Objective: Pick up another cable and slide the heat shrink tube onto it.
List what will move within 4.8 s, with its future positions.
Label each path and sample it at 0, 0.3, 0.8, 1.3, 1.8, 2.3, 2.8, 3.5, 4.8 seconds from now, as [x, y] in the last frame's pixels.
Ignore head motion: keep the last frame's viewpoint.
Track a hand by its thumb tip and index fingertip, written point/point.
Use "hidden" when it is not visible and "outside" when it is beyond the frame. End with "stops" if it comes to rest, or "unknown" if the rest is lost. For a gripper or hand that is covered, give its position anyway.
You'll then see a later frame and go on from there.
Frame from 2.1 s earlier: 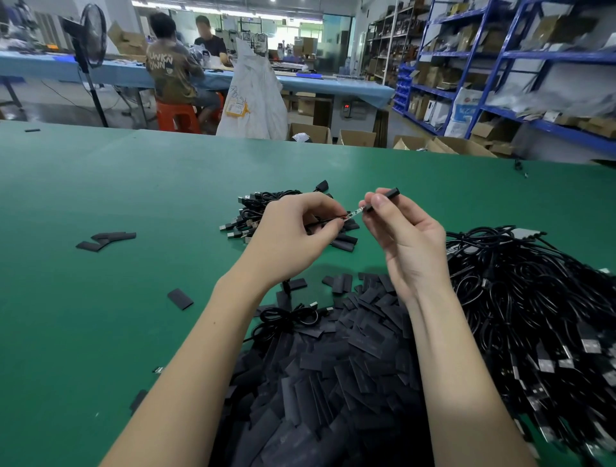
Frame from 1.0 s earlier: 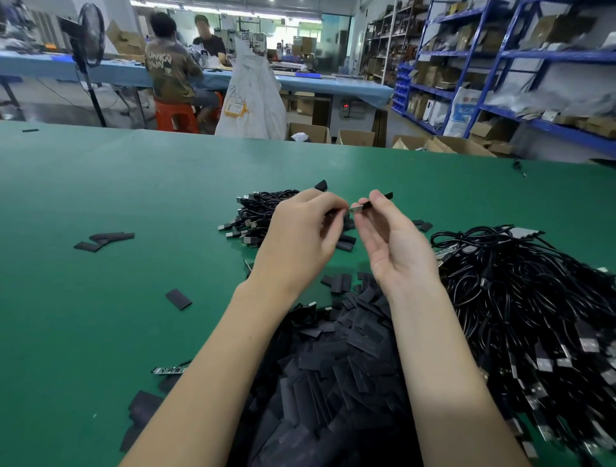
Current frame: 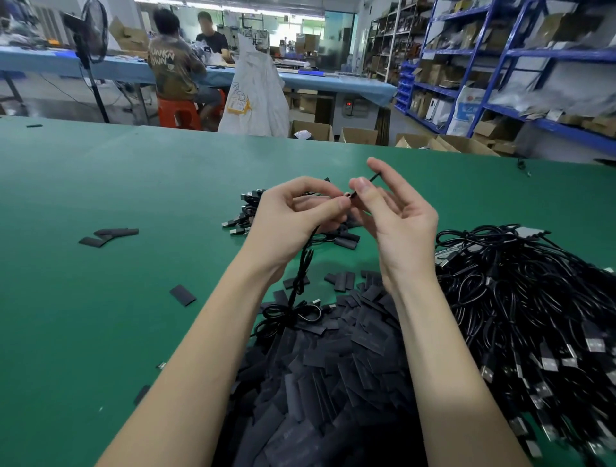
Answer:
black USB cable with small circuit board: [304, 265] [315, 273] [326, 266] [316, 268] [308, 267] [308, 266] [307, 266] [307, 264] [303, 267]
black heat shrink tube: [365, 184] [379, 186] [378, 178] [373, 184] [369, 189] [364, 191] [360, 188] [358, 185] [352, 183]
left hand: [345, 206]/[340, 199] [360, 207]/[358, 204] [357, 202]/[354, 198] [349, 207]/[348, 197] [345, 210]/[347, 201] [344, 216]/[345, 204] [343, 212]/[341, 208] [341, 207]/[344, 208] [328, 199]/[334, 200]
right hand: [356, 183]/[367, 161] [377, 181]/[378, 165] [374, 175]/[390, 158] [366, 188]/[370, 174] [362, 192]/[364, 185] [364, 195]/[360, 186] [353, 189]/[366, 166] [350, 190]/[363, 165] [393, 184]/[392, 178]

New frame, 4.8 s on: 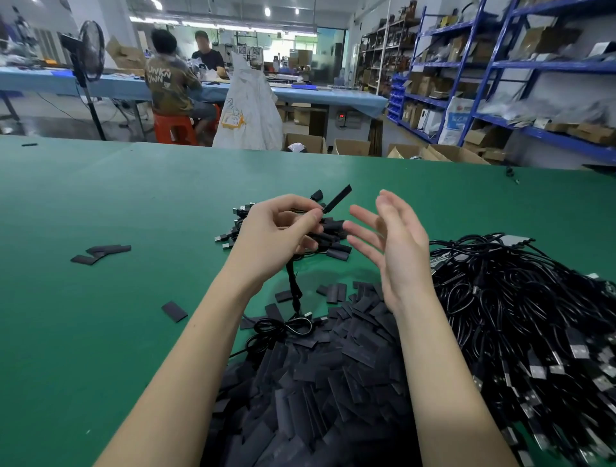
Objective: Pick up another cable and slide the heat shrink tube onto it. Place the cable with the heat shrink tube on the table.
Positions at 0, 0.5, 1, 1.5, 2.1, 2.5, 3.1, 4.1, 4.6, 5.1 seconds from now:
black USB cable with small circuit board: [293, 281] [241, 191] [294, 211] hidden hidden hidden hidden hidden hidden hidden
black heat shrink tube: [337, 198] [322, 165] [320, 208] [320, 208] [320, 208] [320, 208] [320, 208] hidden hidden hidden
black USB cable with small circuit board: [286, 327] [286, 327] [286, 327] [280, 325] [286, 318] [294, 320] [293, 311] [293, 303] stops
black heat shrink tube: hidden hidden hidden hidden hidden hidden hidden hidden [355, 302] [360, 241]
left hand: [316, 213]/[321, 215] [306, 159]/[310, 161] [301, 206]/[302, 204] [250, 268]/[249, 256] [308, 239]/[307, 221] [328, 245]/[327, 240] [327, 236]/[335, 244] [310, 217]/[308, 216] [315, 223]/[312, 221] [331, 238]/[328, 234]
right hand: [378, 197]/[378, 191] [357, 227]/[348, 227] [347, 240]/[338, 241] [331, 251]/[324, 256] [310, 248]/[312, 238] [326, 232]/[328, 238] [343, 232]/[345, 229] [359, 316]/[359, 315] [358, 312]/[352, 299] [354, 252]/[357, 233]

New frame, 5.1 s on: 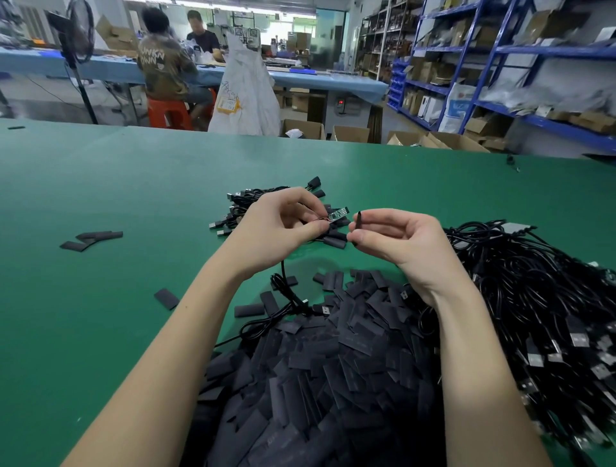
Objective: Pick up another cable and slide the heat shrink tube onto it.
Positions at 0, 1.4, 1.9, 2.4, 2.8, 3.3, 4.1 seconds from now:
black heat shrink tube: [358, 227] [372, 201] [365, 203] [363, 203] [365, 200] [359, 200] [355, 198]
left hand: [328, 224]/[325, 219] [337, 224]/[337, 222] [338, 222]/[337, 222] [341, 217]/[342, 218] [340, 219]/[336, 215] stops
right hand: [352, 239]/[355, 219] [370, 207]/[369, 194] [365, 206]/[363, 197] [358, 206]/[361, 199] [358, 203]/[362, 197] [353, 203]/[357, 195] [350, 200]/[360, 181]

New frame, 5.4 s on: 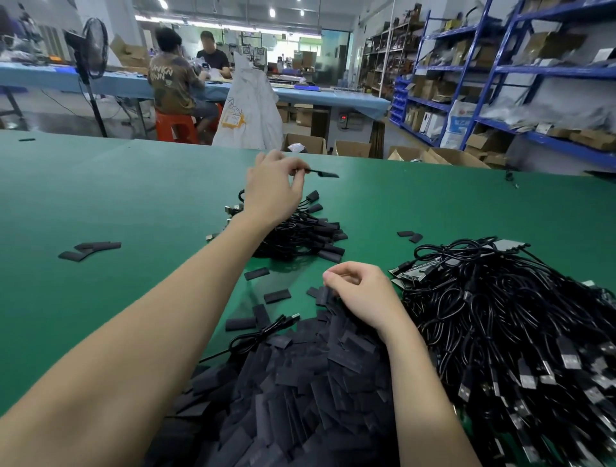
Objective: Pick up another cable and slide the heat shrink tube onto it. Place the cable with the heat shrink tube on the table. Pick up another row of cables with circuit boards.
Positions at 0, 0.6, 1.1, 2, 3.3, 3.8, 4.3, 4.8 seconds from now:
black USB cable with small circuit board: [241, 200] [259, 213] hidden hidden hidden hidden hidden hidden
black heat shrink tube: [327, 174] [318, 208] [318, 208] [318, 208] hidden hidden hidden hidden
row of circuit boards with black cables: [489, 251] [489, 251] [489, 251] [471, 252] [459, 163] [430, 156] [453, 171] [349, 143]
left hand: [301, 167]/[308, 168] [316, 223]/[307, 201] [438, 251]/[444, 258] [457, 241]/[456, 242] [442, 145]/[441, 146] [423, 124]/[422, 128] [445, 140]/[442, 145] [346, 104]/[344, 111]
right hand: [326, 272]/[323, 276] [334, 250]/[330, 257] [433, 211]/[425, 210] [469, 240]/[483, 226] [476, 187]/[492, 197] [471, 220]/[468, 211] [469, 201]/[481, 204] [453, 214]/[457, 208]

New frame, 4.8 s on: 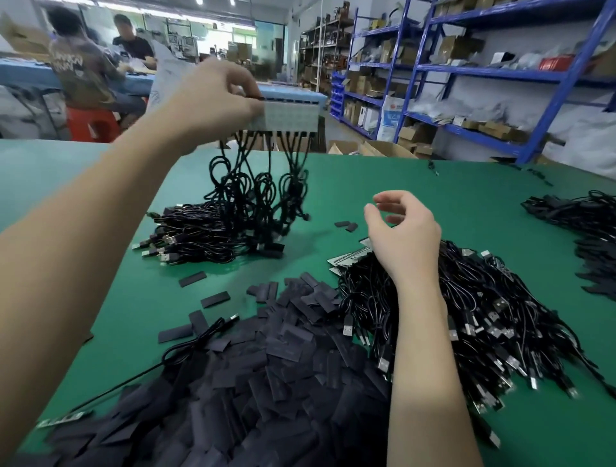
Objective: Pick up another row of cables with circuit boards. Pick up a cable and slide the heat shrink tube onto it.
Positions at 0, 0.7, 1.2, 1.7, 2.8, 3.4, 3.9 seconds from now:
row of circuit boards with black cables: [268, 140] [240, 183] [200, 213] [190, 267] [206, 298] [186, 304] [168, 321]
black USB cable with small circuit board: hidden hidden hidden hidden [248, 285] [245, 263] [248, 267]
left hand: [262, 100]/[262, 107] [266, 104]/[252, 150] [181, 184]/[179, 181] [175, 247]/[172, 248] [228, 205]/[198, 253] [200, 238]/[169, 274] [228, 277]/[219, 273]
right hand: [371, 203]/[375, 197] [247, 156]/[243, 157] [222, 201]/[221, 195] [225, 239]/[226, 244] [230, 250]/[232, 247] [263, 208]/[266, 208] [273, 210]/[275, 216]

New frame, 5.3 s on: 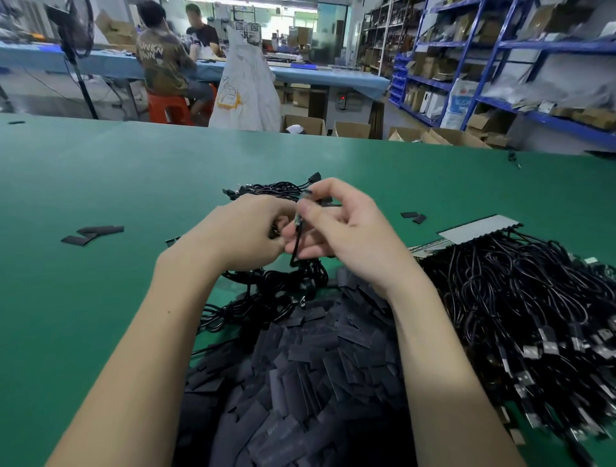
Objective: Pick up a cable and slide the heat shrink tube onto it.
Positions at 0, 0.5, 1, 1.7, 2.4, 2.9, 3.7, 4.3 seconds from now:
row of circuit boards with black cables: [255, 287] [250, 286] [205, 286] stops
black USB cable with small circuit board: [295, 256] [350, 277] [343, 262] [320, 249] [293, 183] [315, 193] [317, 221] [316, 219]
black heat shrink tube: hidden hidden hidden hidden [352, 278] [358, 245] [374, 193] [367, 194]
left hand: [287, 234]/[284, 236] [258, 249]/[273, 253] [294, 238]/[286, 251] [342, 207]/[340, 207] [298, 177]/[305, 210] [311, 194]/[313, 176] [336, 218]/[337, 214] [340, 219]/[341, 215]
right hand: [300, 204]/[302, 205] [365, 171]/[365, 176] [353, 178]/[354, 183] [352, 185]/[354, 192] [352, 286]/[346, 277] [355, 253]/[355, 245] [373, 197]/[372, 189] [368, 198]/[365, 190]

